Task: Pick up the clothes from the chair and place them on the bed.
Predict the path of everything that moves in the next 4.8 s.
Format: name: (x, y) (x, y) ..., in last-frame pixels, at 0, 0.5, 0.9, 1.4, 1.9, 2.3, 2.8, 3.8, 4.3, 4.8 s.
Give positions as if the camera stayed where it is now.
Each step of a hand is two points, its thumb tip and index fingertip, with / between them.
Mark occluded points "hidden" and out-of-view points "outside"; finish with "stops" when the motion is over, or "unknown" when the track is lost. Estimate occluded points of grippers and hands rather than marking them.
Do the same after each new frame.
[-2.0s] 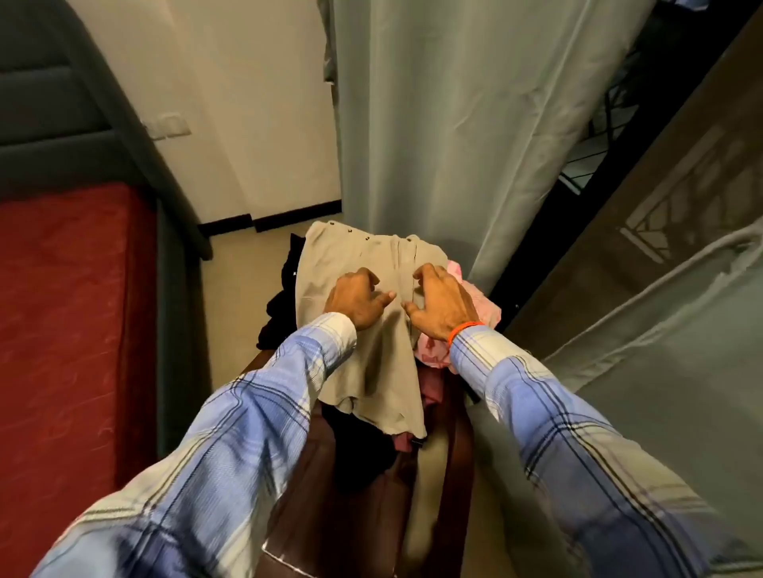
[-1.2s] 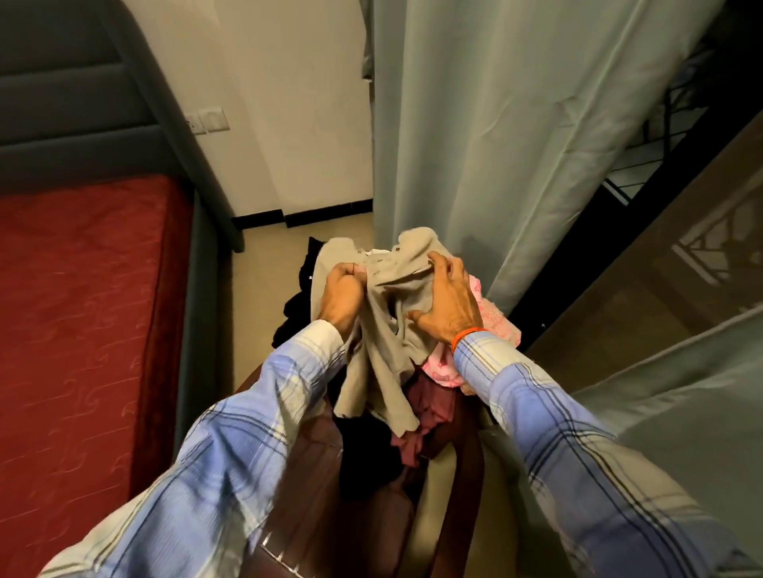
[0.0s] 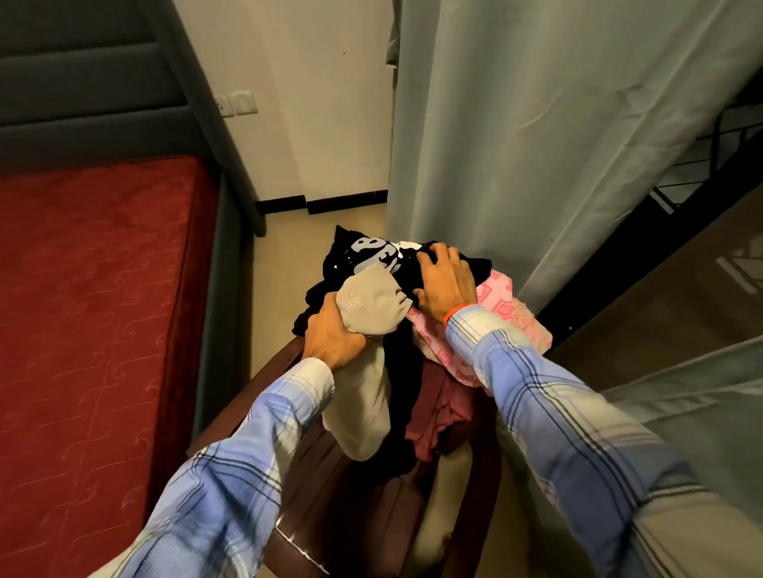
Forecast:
beige garment: (365, 346) (374, 340) (371, 361) (362, 384) (381, 371) (359, 359) (287, 450) outside outside outside
black garment with white print: (387, 257) (389, 251) (393, 281) (387, 272) (388, 272) (375, 260) (318, 313) outside outside outside
bright pink patterned garment: (486, 298) (486, 298) (486, 298) (448, 296) (451, 298) (405, 327) (305, 545) outside outside outside
left hand: (367, 332)/(344, 297) (387, 330)/(355, 283) (353, 298)/(362, 285) (368, 325)/(352, 326) (386, 329)/(363, 325) (343, 330)/(335, 331) (251, 429)/(249, 419) outside outside outside
right hand: (417, 290)/(424, 257) (411, 255)/(414, 258) (402, 282)/(387, 282) (449, 302)/(466, 277) (450, 285)/(460, 281) (409, 303)/(408, 307) (287, 455)/(298, 418) outside outside outside

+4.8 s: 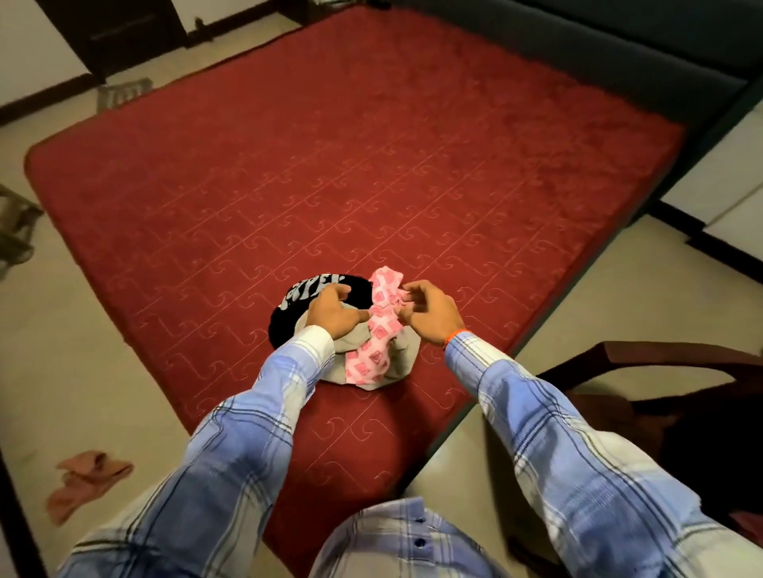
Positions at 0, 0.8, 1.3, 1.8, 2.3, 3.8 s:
bright pink patterned garment: (379, 328) (547, 421) stops
left hand: (371, 313)/(348, 291) outside outside outside outside outside
right hand: (399, 312)/(404, 290) outside outside outside outside outside

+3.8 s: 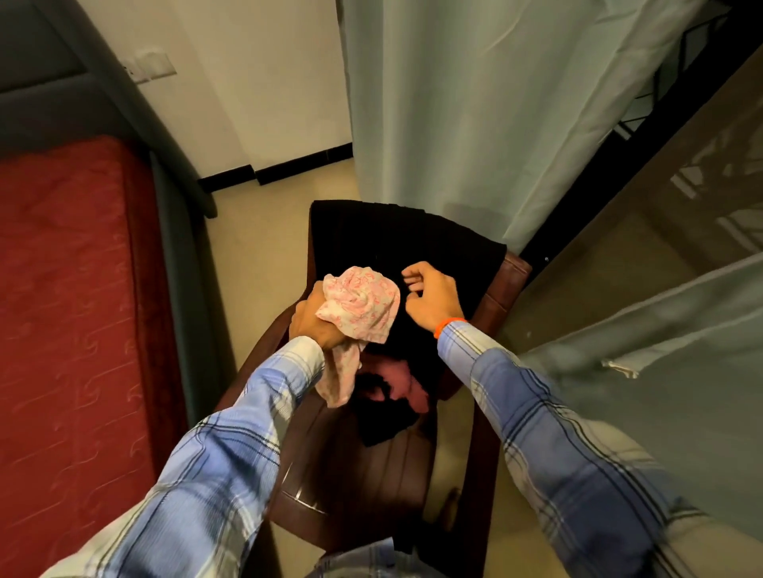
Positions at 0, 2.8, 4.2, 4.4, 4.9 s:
pale pink floral garment: (354, 316) outside outside stops
plain black garment: (405, 274) (211, 492) outside stops
left hand: (361, 309)/(340, 297) outside outside outside outside/(257, 572)
right hand: (414, 298)/(404, 278) outside outside outside (322, 566)/(314, 547)

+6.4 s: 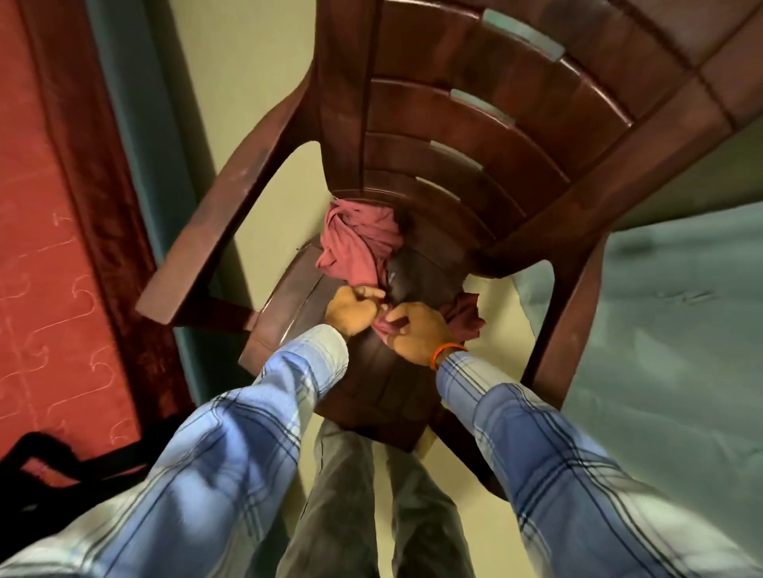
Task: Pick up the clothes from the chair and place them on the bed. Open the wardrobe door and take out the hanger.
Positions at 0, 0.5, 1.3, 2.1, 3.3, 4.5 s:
maroon garment: (364, 253) (361, 255) (232, 447) outside outside hidden
left hand: (381, 313)/(389, 301) (380, 295)/(369, 294) outside/(126, 561) outside outside unknown
right hand: (380, 337)/(385, 323) (387, 338)/(394, 313) outside/(149, 570) outside outside unknown

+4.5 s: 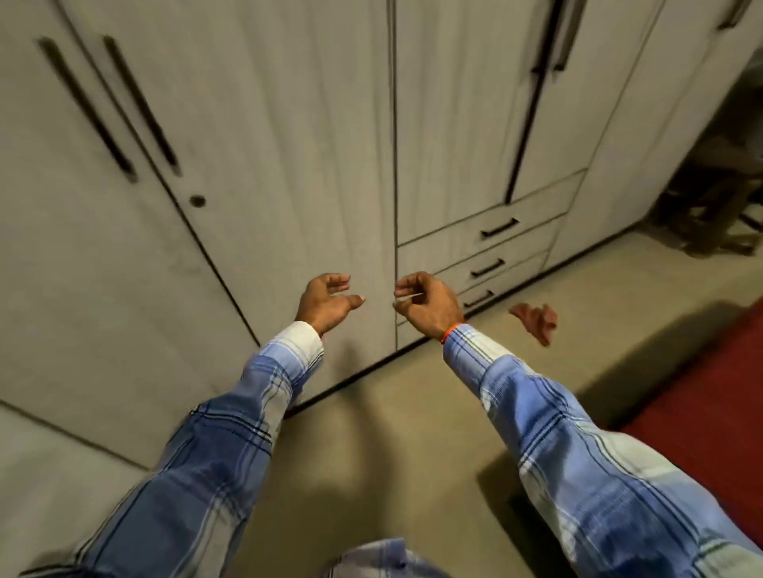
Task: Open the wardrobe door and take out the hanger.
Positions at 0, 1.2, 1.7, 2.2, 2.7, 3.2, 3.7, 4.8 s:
right wardrobe door with paper notice: (274, 155) (292, 82) (300, 99) (360, 122) (444, 124) (459, 110) (447, 142) (447, 142)
left wardrobe door: (95, 262) (95, 262) (95, 262) (95, 262) (95, 262) (95, 262) (95, 262) outside
left hand: (363, 300)/(348, 283) (104, 110)/(73, 100) (125, 100)/(90, 87) (314, 114)/(288, 70) (625, 89)/(581, 32) (690, 62)/(627, 12) (554, 100)/(502, 75) (97, 79)/(68, 70)
right hand: (396, 305)/(396, 288) (136, 110)/(129, 91) (166, 142)/(158, 113) (325, 174)/(334, 131) (582, 122)/(595, 94) (639, 105)/(647, 89) (580, 125)/(597, 76) (142, 138)/(142, 109)

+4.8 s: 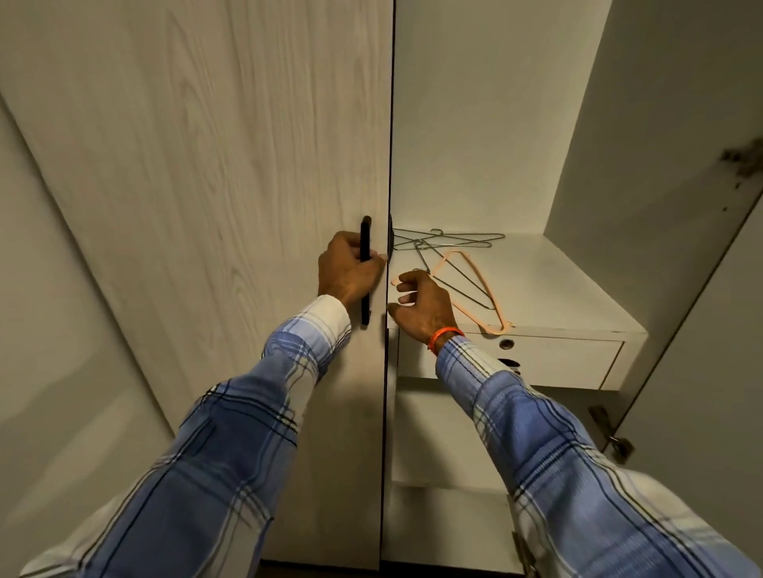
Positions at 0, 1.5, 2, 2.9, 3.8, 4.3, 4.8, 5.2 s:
left wardrobe door: (238, 262) outside outside (178, 407) stops
orange plastic hanger: (465, 290) (465, 290) (465, 290) (465, 290) (465, 290) (457, 272) (441, 246) (416, 248)
left hand: (381, 253)/(362, 238) outside outside (149, 545)/(108, 479) (434, 300)/(422, 283) (425, 295)/(418, 290) (434, 275)/(429, 279) (437, 224)/(436, 224)
right hand: (389, 307)/(401, 277) outside outside (178, 541)/(195, 474) (451, 307)/(458, 293) (439, 290)/(448, 284) (451, 258)/(457, 259) (434, 235)/(430, 244)

